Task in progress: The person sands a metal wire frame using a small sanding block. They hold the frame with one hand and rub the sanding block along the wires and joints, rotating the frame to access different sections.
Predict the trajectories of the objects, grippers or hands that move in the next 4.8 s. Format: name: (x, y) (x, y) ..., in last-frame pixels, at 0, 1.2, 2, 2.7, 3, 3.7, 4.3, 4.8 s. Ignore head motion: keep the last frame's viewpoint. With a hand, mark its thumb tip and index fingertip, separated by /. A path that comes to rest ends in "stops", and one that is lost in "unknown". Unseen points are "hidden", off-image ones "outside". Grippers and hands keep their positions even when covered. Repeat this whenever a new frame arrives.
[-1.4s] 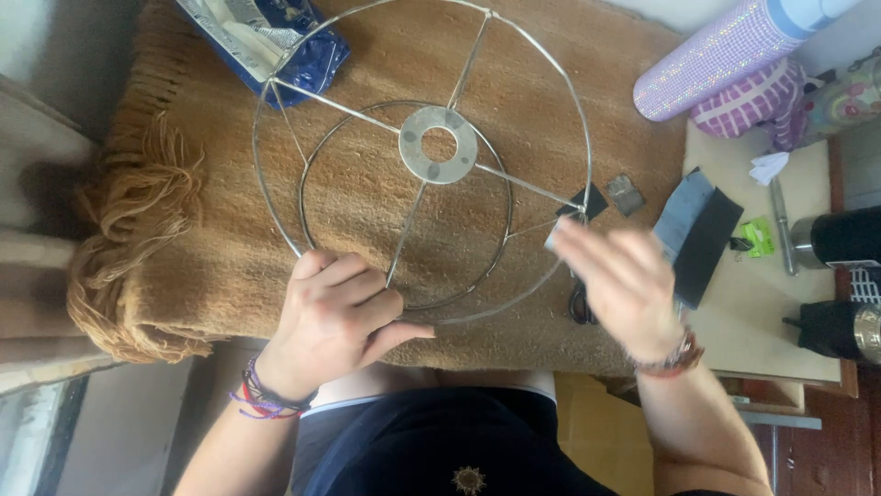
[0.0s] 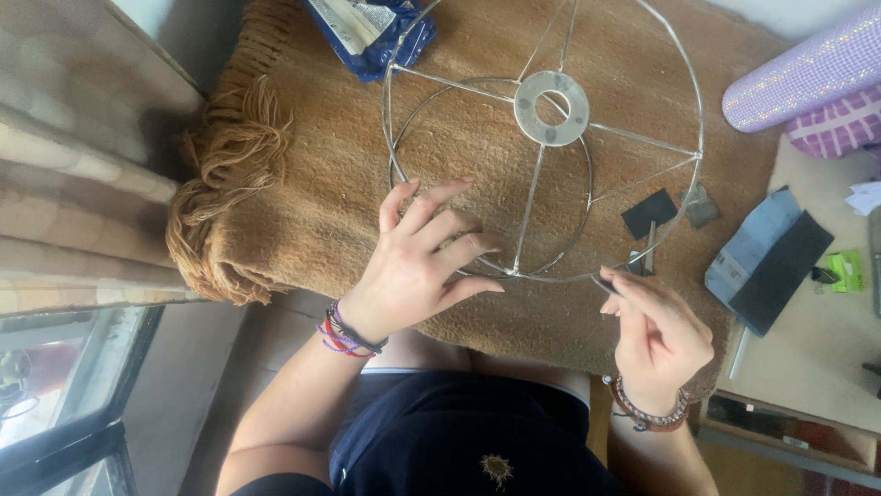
metal wire lampshade frame: (537, 138) (549, 139) (581, 141) (552, 152) (544, 163) (536, 162) (533, 154) (519, 138)
small folded sandpaper piece: (606, 284) (555, 300) (634, 249) (605, 277) (606, 270) (598, 273) (582, 277) (558, 283)
left hand: (506, 286)/(495, 246) (539, 249)/(499, 218) (520, 286)/(499, 279) (551, 295)/(540, 288) (553, 301)/(548, 293) (550, 303)/(542, 296) (550, 301)/(543, 295) (540, 296)/(529, 291)
right hand: (626, 288)/(616, 280) (561, 302)/(554, 293) (629, 247)/(619, 242) (617, 287)/(608, 275) (622, 280)/(612, 269) (618, 290)/(604, 277) (593, 298)/(586, 281) (619, 268)/(616, 254)

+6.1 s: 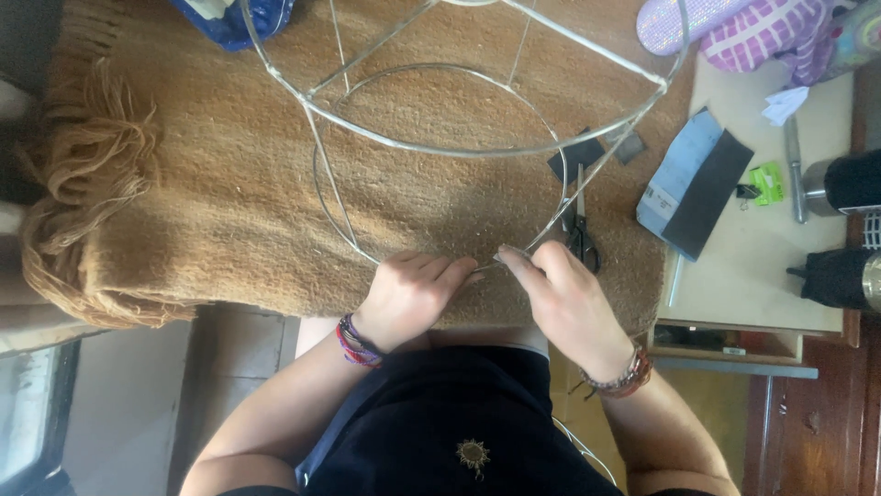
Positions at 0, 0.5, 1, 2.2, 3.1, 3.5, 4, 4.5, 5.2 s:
metal wire lampshade frame: (454, 117) (459, 117) (452, 116) (413, 104) (454, 142) (460, 142) (393, 114) (360, 100) (361, 94)
small folded sandpaper piece: (508, 255) (502, 254) (497, 256) (520, 242) (527, 241) (528, 250) (551, 239) (497, 234) (512, 220)
left hand: (478, 269)/(469, 266) (475, 269)/(473, 267) (472, 266)/(475, 263) (442, 271)/(434, 271) (490, 287)/(483, 291) (491, 283)/(476, 297) (493, 269)/(480, 280) (470, 272)/(453, 280) (472, 265)/(451, 279)
right hand: (528, 267)/(506, 259) (520, 265)/(500, 254) (516, 278)/(489, 260) (538, 252)/(535, 238) (550, 257)/(534, 243) (540, 261)/(539, 257) (550, 254)/(550, 233) (495, 254)/(490, 221) (513, 235)/(510, 205)

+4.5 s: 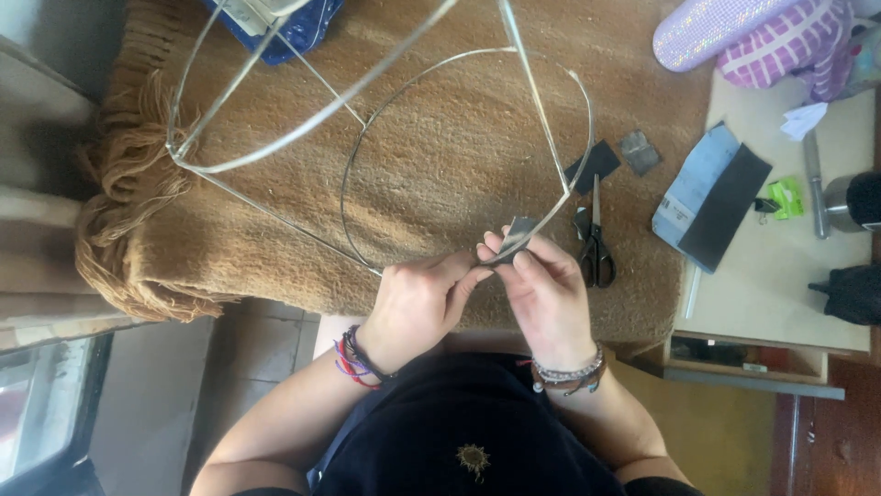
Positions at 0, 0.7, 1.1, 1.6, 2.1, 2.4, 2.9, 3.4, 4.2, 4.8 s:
metal wire lampshade frame: (392, 110) (393, 105) (400, 105) (408, 102) (423, 103) (427, 97) (438, 109) (437, 106) (455, 99) (411, 109)
small folded sandpaper piece: (515, 238) (530, 225) (553, 208) (517, 242) (597, 217) (587, 233) (521, 251) (535, 232) (540, 232) (560, 257)
left hand: (489, 271)/(472, 280) (491, 265)/(471, 280) (495, 267)/(480, 275) (494, 265)/(482, 270) (458, 260)/(453, 255) (451, 257)/(459, 223) (462, 247)/(429, 231) (474, 250)/(436, 232) (475, 254)/(442, 241) (487, 266)/(460, 265)
right hand: (513, 258)/(508, 227) (531, 240)/(528, 211) (552, 225)/(550, 196) (511, 257)/(510, 229) (592, 235)/(594, 205) (600, 245)/(593, 228) (519, 245)/(517, 241) (535, 239)/(523, 230) (537, 242)/(526, 231) (578, 261)/(570, 254)

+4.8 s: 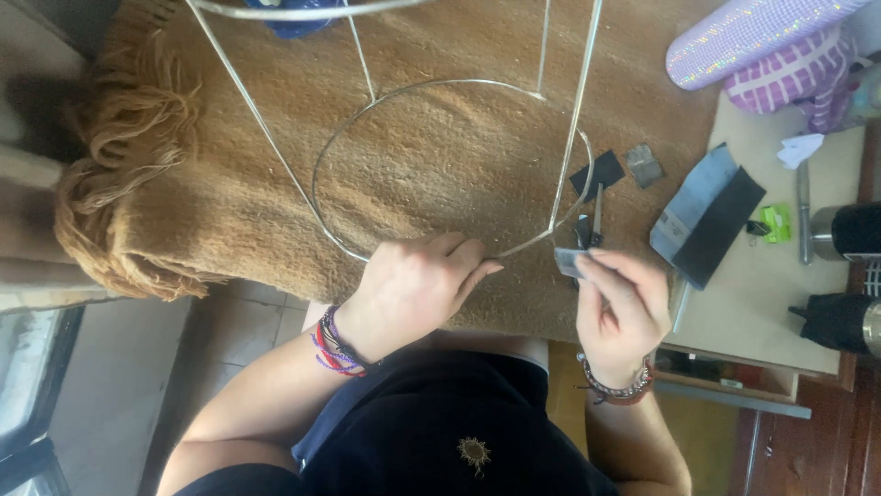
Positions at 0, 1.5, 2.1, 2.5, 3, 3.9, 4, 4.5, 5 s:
metal wire lampshade frame: (434, 96) (462, 105) (470, 102) (461, 94) (431, 59) (510, 146) (508, 143) (464, 105) (404, 98)
small folded sandpaper piece: (570, 262) (526, 241) (523, 239) (537, 247) (622, 236) (592, 254) (586, 247) (607, 222) (498, 214)
left hand: (498, 266)/(469, 262) (495, 273)/(472, 276) (491, 272)/(464, 274) (487, 262)/(457, 269) (381, 197)/(355, 225) (350, 162)/(350, 213) (333, 133)/(355, 181) (459, 266)/(431, 261) (438, 269)/(426, 276)
right hand: (587, 268)/(580, 260) (565, 257)/(526, 249) (564, 255)/(525, 245) (587, 269)/(537, 254) (644, 243)/(635, 236) (610, 259)/(598, 254) (607, 259)/(594, 254) (618, 221)/(590, 219) (512, 229)/(496, 220)

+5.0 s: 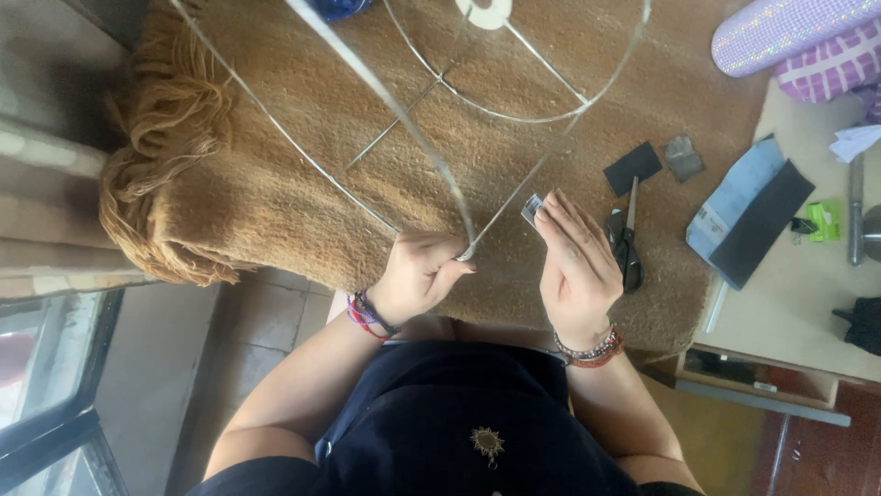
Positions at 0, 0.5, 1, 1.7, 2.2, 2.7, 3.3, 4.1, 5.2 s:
metal wire lampshade frame: (440, 90) (461, 94) (466, 84) (470, 71) (534, 123) (530, 130) (533, 121) (559, 121) (593, 168)
small folded sandpaper piece: (534, 211) (521, 182) (500, 218) (584, 220) (581, 249) (554, 232) (654, 181) (600, 266) (654, 269)
left hand: (470, 265)/(456, 271) (482, 267)/(462, 269) (480, 266)/(463, 262) (497, 252)/(473, 259) (510, 292)/(472, 293) (494, 296)/(440, 295) (490, 290)/(447, 306) (517, 314)/(473, 315) (589, 307)/(521, 260)
right hand: (548, 227)/(532, 217) (536, 203)/(517, 187) (524, 242)/(498, 233) (600, 240)/(586, 218) (590, 277)/(570, 278) (598, 284)/(555, 250) (656, 206)/(627, 198) (597, 308)/(559, 296) (659, 302)/(635, 292)

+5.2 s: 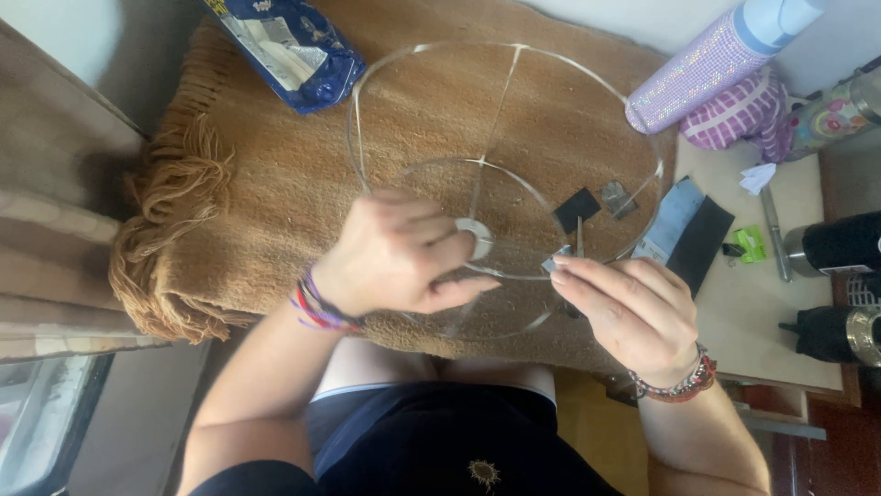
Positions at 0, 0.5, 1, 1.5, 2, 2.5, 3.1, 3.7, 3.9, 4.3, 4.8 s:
metal wire lampshade frame: (496, 186) (483, 134) (490, 131) (460, 160) (486, 169) (474, 162) (465, 156) (471, 148) (471, 151) (467, 145) (482, 152)
small folded sandpaper piece: (557, 260) (512, 258) (498, 248) (546, 256) (555, 249) (526, 264) (537, 254) (546, 243) (554, 236) (546, 241) (582, 217)
left hand: (504, 288)/(457, 264) (374, 112)/(357, 94) (375, 202)/(371, 154) (485, 293)/(470, 278) (503, 290)/(479, 295) (503, 278)/(478, 289) (498, 268)/(469, 285) (496, 260)/(464, 282) (499, 258)/(469, 280) (494, 258)/(464, 280) (506, 271)/(475, 284)
right hand: (564, 285)/(548, 281) (515, 270)/(510, 264) (506, 254)/(488, 251) (561, 269)/(552, 264) (567, 257)/(554, 246) (533, 281)/(520, 271) (551, 270)/(533, 263) (561, 260)/(542, 251) (565, 249)/(551, 239) (559, 259)/(540, 250) (598, 231)/(579, 218)

